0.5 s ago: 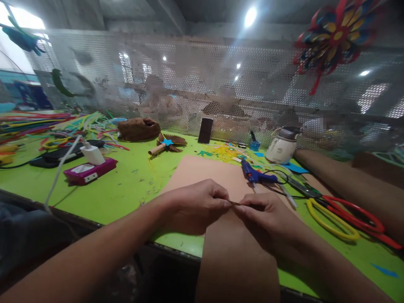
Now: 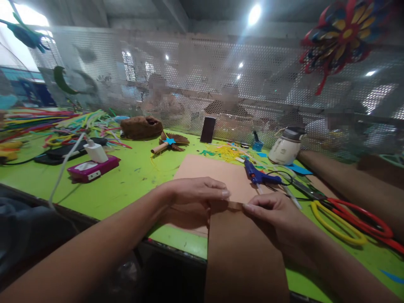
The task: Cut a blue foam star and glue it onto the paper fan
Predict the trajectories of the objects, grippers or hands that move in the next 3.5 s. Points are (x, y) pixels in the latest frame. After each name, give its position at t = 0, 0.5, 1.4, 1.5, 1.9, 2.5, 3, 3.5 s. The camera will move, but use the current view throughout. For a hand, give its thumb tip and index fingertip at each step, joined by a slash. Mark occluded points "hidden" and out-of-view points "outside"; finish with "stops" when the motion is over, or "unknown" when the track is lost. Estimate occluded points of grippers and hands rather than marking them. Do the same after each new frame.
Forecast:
brown kraft paper strip: (244, 254) (245, 256) (253, 260) (251, 259) (235, 256) (246, 262) (244, 264) (240, 260)
left hand: (233, 196)/(226, 208) (238, 212)/(220, 219) (242, 211)/(234, 220) (242, 209)/(235, 219) (232, 201)/(216, 210) (234, 209)/(222, 217) (231, 212)/(221, 221) (229, 204)/(216, 211)
right hand: (244, 209)/(249, 221) (241, 212)/(252, 227) (238, 212)/(237, 218) (240, 212)/(238, 218) (252, 212)/(241, 206) (242, 210)/(237, 208) (241, 212)/(239, 219) (250, 203)/(252, 212)

